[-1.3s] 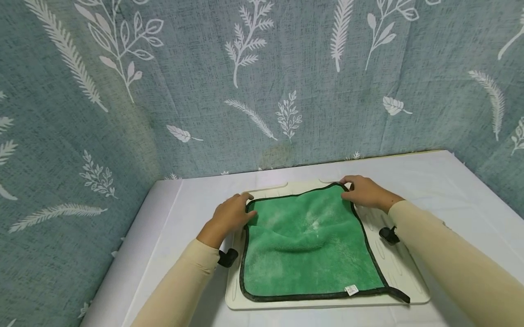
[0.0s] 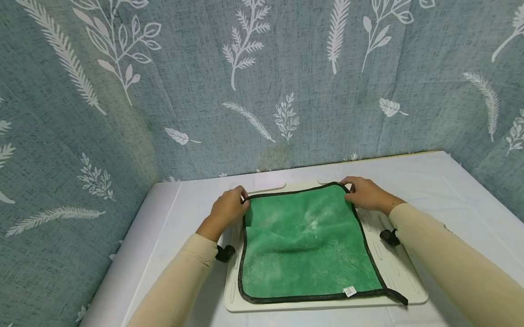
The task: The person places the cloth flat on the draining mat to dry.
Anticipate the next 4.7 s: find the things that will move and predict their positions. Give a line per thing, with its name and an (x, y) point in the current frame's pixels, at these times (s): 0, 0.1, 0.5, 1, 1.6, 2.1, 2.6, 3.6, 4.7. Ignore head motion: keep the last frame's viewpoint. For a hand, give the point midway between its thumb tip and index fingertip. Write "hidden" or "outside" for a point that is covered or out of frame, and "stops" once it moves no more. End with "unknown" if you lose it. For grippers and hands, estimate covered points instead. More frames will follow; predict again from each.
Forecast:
left hand: (242, 201) (242, 200) (242, 196) (244, 194) (245, 195) (243, 191) (245, 213) (268, 281) (261, 292)
right hand: (334, 189) (334, 189) (334, 186) (334, 186) (335, 186) (338, 186) (342, 219) (347, 286) (353, 273)

